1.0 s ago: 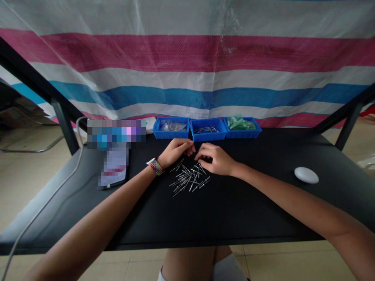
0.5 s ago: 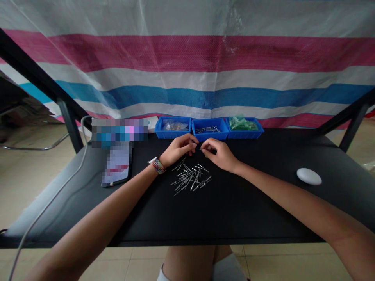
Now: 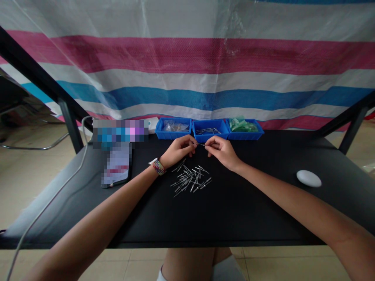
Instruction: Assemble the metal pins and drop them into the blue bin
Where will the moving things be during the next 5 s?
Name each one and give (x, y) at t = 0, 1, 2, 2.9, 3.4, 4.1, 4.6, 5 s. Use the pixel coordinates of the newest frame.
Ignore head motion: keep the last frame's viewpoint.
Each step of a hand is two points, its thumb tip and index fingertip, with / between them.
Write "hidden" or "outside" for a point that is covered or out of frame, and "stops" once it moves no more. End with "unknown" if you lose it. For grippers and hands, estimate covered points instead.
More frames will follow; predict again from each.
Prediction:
thin metal pin: (201, 144) (201, 146) (201, 146) (202, 138) (206, 133) hidden hidden hidden
left hand: (199, 147)/(197, 146) (197, 146)/(196, 153) (199, 145)/(198, 152) (196, 141)/(197, 152) stops
right hand: (204, 147)/(207, 146) (204, 146)/(208, 145) (204, 146)/(207, 146) (207, 138)/(210, 140) (212, 135)/(209, 136) (205, 170)/(201, 168) (209, 167)/(209, 165) (210, 165)/(211, 164)

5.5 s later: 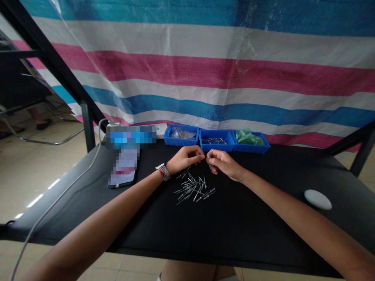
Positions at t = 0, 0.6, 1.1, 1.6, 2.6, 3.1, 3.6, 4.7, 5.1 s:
left hand: (207, 158)/(203, 159) (208, 160)/(203, 159) (203, 162)/(205, 156) (208, 169)/(204, 166) (204, 152)/(200, 160) (204, 152)/(201, 162) (204, 154)/(201, 161) (204, 153)/(202, 162) (204, 157)/(201, 160)
right hand: (207, 161)/(209, 160) (203, 162)/(206, 160) (204, 165)/(206, 163) (210, 159)/(210, 156) (210, 154)/(213, 155) stops

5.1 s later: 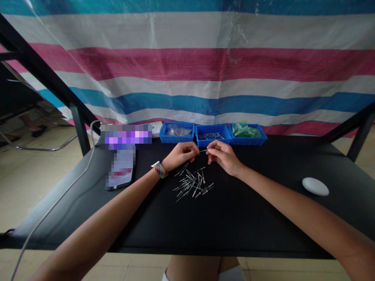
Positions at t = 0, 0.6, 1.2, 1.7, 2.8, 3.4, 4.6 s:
thin metal pin: (203, 151) (203, 150) (203, 150) (202, 150) (216, 136) hidden hidden
right hand: (208, 150)/(209, 149) (207, 148)/(209, 150) (207, 150)/(209, 150) (206, 149)/(209, 150) (221, 134)/(217, 135) (219, 134)/(218, 137) (207, 174)/(204, 176)

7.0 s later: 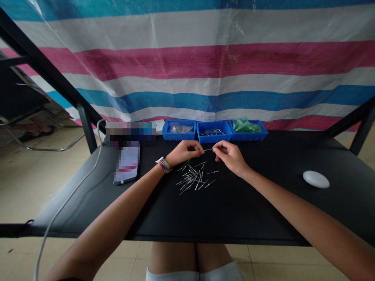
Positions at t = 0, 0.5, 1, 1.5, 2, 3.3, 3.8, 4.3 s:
thin metal pin: (208, 150) (208, 150) (208, 150) (208, 150) (208, 151) (208, 151) (218, 129) hidden
right hand: (211, 148)/(214, 151) (211, 151)/(213, 151) (212, 149)/(213, 151) (211, 151)/(214, 151) (211, 150)/(213, 152) (210, 153)/(213, 153) (223, 137)/(221, 131) (222, 142)/(219, 141)

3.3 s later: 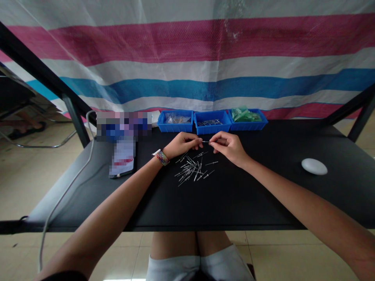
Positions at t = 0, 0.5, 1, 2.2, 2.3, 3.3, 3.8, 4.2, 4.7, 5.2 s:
thin metal pin: (206, 141) (216, 118) hidden hidden hidden hidden hidden hidden hidden hidden
right hand: (208, 143)/(211, 143) (221, 127)/(219, 121) (221, 132)/(217, 131) (209, 144)/(211, 145) (209, 143)/(211, 145) (210, 143)/(211, 142) (209, 142)/(212, 142) (209, 142)/(212, 142) (209, 143)/(211, 143) (209, 140)/(211, 146)

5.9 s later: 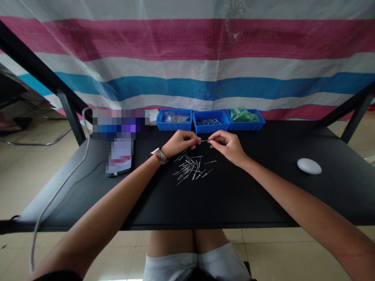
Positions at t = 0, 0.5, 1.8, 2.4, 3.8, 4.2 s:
thin metal pin: (210, 162) (210, 162) (209, 162) (204, 146) (204, 142) (205, 140)
right hand: (208, 142)/(209, 141) (209, 143)/(210, 141) (216, 159)/(214, 159) (210, 148)/(210, 148) (208, 141)/(210, 143) (209, 139)/(211, 142)

